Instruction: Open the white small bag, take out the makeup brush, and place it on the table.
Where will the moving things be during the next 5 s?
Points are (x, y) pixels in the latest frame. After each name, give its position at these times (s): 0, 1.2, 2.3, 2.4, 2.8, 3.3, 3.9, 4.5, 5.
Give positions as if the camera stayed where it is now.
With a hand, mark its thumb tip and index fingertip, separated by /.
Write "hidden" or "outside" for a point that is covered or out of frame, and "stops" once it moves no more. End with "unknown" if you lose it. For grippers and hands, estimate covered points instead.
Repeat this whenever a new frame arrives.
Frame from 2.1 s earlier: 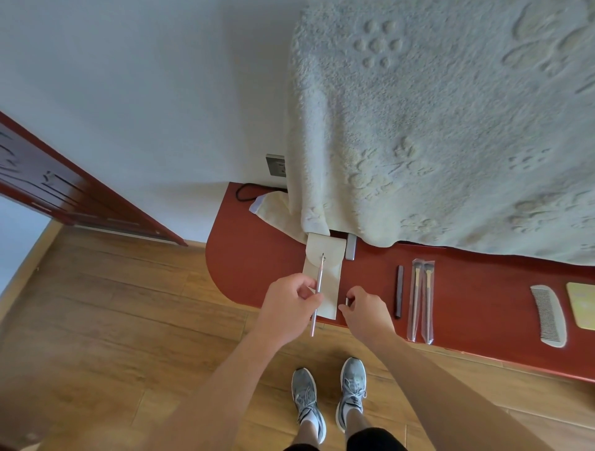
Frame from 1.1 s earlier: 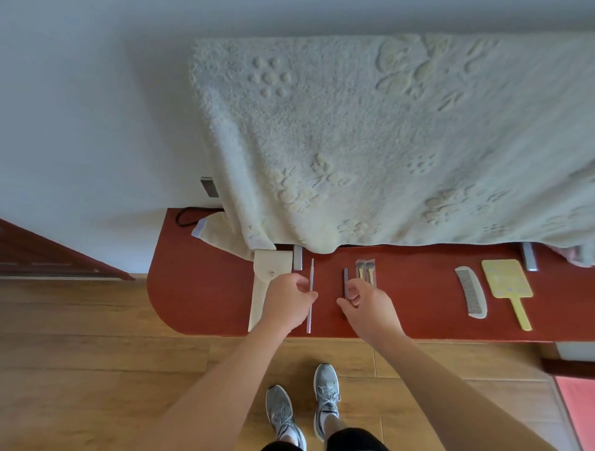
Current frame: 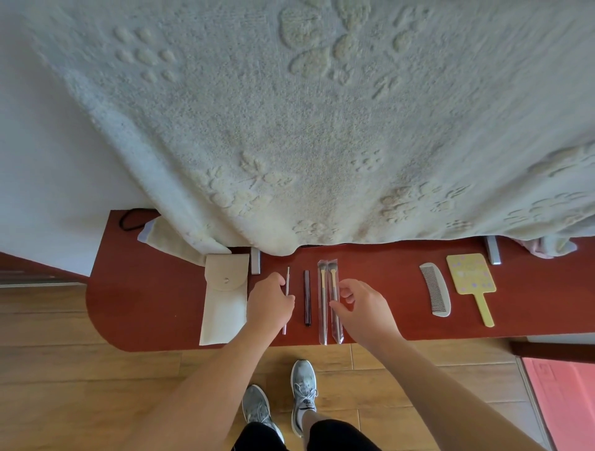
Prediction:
thin pale pink makeup pencil: (286, 299) (287, 326) stops
dark makeup pen: (307, 298) (291, 296) (250, 331) (251, 331) (249, 330) (241, 331) (233, 350) (225, 330) (217, 318)
dark pen cap: (307, 277) (297, 271) (261, 297) (263, 296) (262, 296) (257, 299) (274, 288) (268, 291) (261, 291)
left hand: (291, 292)/(284, 281) (290, 294)/(293, 276) (254, 333)/(252, 322) (254, 332)/(255, 323) (252, 330)/(253, 321) (244, 329)/(245, 322) (236, 344)/(242, 344) (229, 330)/(227, 320) (222, 318)/(219, 309)
right hand: (333, 297)/(339, 280) (322, 283)/(328, 265) (254, 300)/(256, 284) (256, 299)/(258, 283) (257, 299)/(258, 284) (254, 299)/(253, 285) (270, 287)/(268, 276) (266, 287)/(269, 273) (258, 285)/(260, 272)

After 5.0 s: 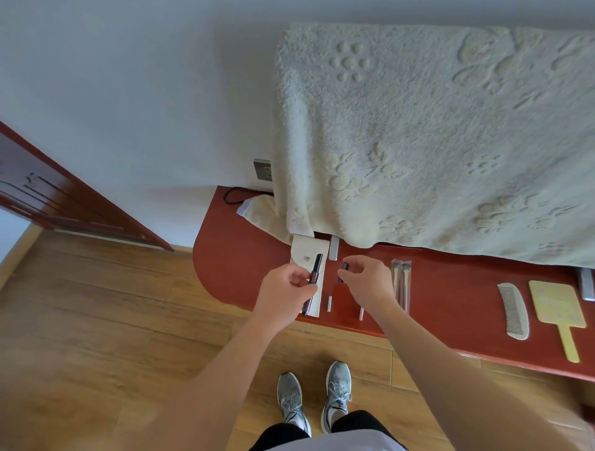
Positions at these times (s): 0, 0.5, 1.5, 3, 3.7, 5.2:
dark makeup pen: (312, 283) (300, 276) (298, 277) (381, 279) (381, 276) (377, 293)
dark pen cap: (343, 272) (333, 275) (333, 277) stops
left hand: (315, 284)/(313, 277) (302, 275)/(301, 269) (300, 276)/(299, 271) (380, 288)/(381, 280) (386, 282)/(381, 283) (353, 262)/(357, 229)
right hand: (343, 266)/(344, 256) (334, 273)/(334, 263) (334, 272)/(339, 264) (435, 299)/(446, 284) (433, 294)/(444, 279) (457, 322)/(479, 304)

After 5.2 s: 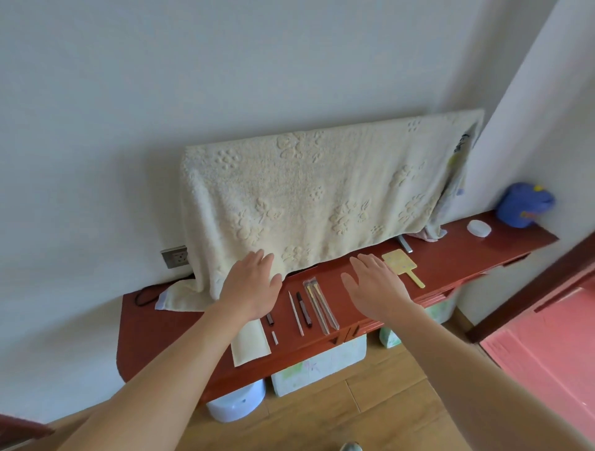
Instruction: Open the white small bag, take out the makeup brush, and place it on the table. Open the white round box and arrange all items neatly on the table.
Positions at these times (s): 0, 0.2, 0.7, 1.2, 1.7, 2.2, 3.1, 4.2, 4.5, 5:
left hand: (277, 270)/(270, 252) (289, 272)/(284, 250) (399, 292)/(390, 265) (528, 325)/(513, 298) (565, 289)/(555, 270) outside/(587, 246) (535, 203)/(523, 196) (502, 202)/(486, 200) (495, 210)/(477, 203) (493, 230)/(467, 217)
right hand: (345, 271)/(352, 260) (364, 273)/(370, 266) (496, 309)/(491, 294) outside outside outside (593, 208)/(585, 205) (524, 193)/(510, 188) (514, 202)/(501, 196) (497, 224)/(483, 211)

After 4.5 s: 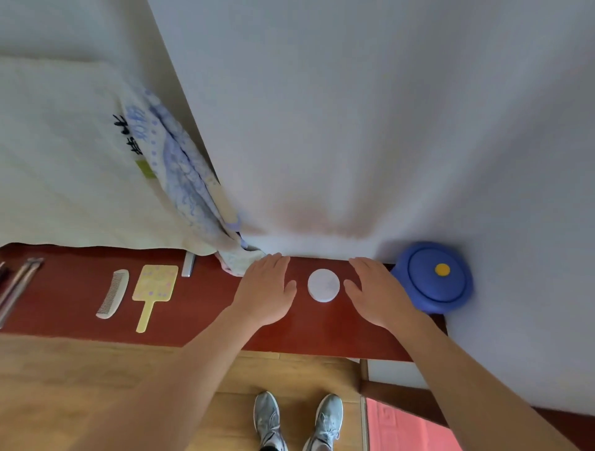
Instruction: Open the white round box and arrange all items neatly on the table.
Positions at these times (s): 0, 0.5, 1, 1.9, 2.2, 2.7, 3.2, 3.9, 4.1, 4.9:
left hand: (294, 276)/(288, 251) (311, 302)/(299, 263) (316, 304)/(308, 269) (316, 307)/(307, 282) (316, 307)/(306, 282) (316, 308)/(307, 282) (314, 308)/(308, 281) (315, 307)/(308, 283) (315, 307)/(308, 282) (311, 305)/(296, 264)
right hand: (348, 277)/(352, 255) (329, 295)/(339, 264) (324, 303)/(331, 266) (321, 306)/(328, 270) (320, 308)/(327, 270) (321, 304)/(326, 272) (326, 290)/(326, 271) (330, 263)/(324, 266) (330, 263)/(324, 266) (330, 265)/(337, 255)

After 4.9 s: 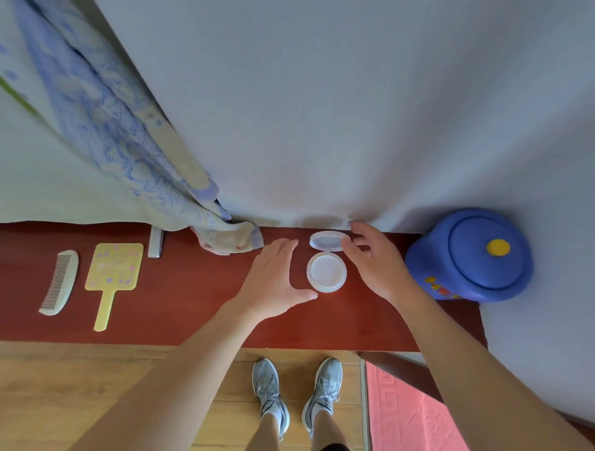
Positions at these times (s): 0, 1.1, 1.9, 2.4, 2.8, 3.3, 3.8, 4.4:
left hand: (316, 290)/(295, 238) (259, 243)/(249, 197) (188, 246)/(196, 211) (132, 331)/(122, 280) outside outside outside unknown
right hand: (342, 240)/(348, 225) (318, 254)/(335, 209) (314, 249)/(322, 206) (290, 281)/(287, 218) (122, 446)/(162, 322) outside outside outside

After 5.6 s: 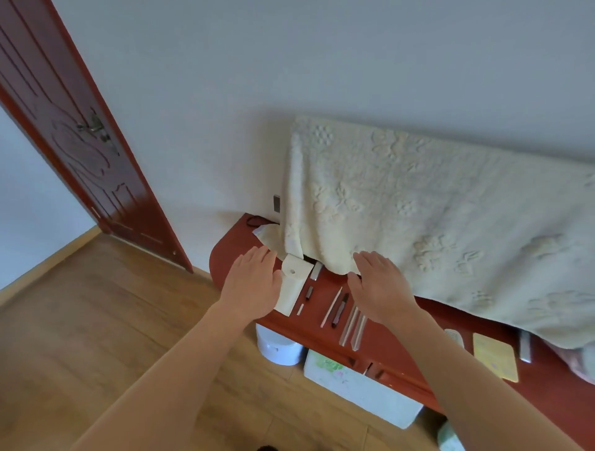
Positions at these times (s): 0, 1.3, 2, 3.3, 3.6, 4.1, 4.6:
makeup brush in clear sleeve: (350, 325) (350, 325) (355, 316) (375, 327) stops
makeup brush in clear sleeve: (360, 329) (360, 329) (364, 321) (389, 332) stops
left hand: (278, 268)/(273, 251) (356, 299)/(356, 287) (359, 311)/(356, 306) (380, 322)/(377, 320) stops
right hand: (355, 270)/(355, 260) (381, 314)/(388, 311) (366, 320)/(369, 317) (390, 331)/(390, 328) stops

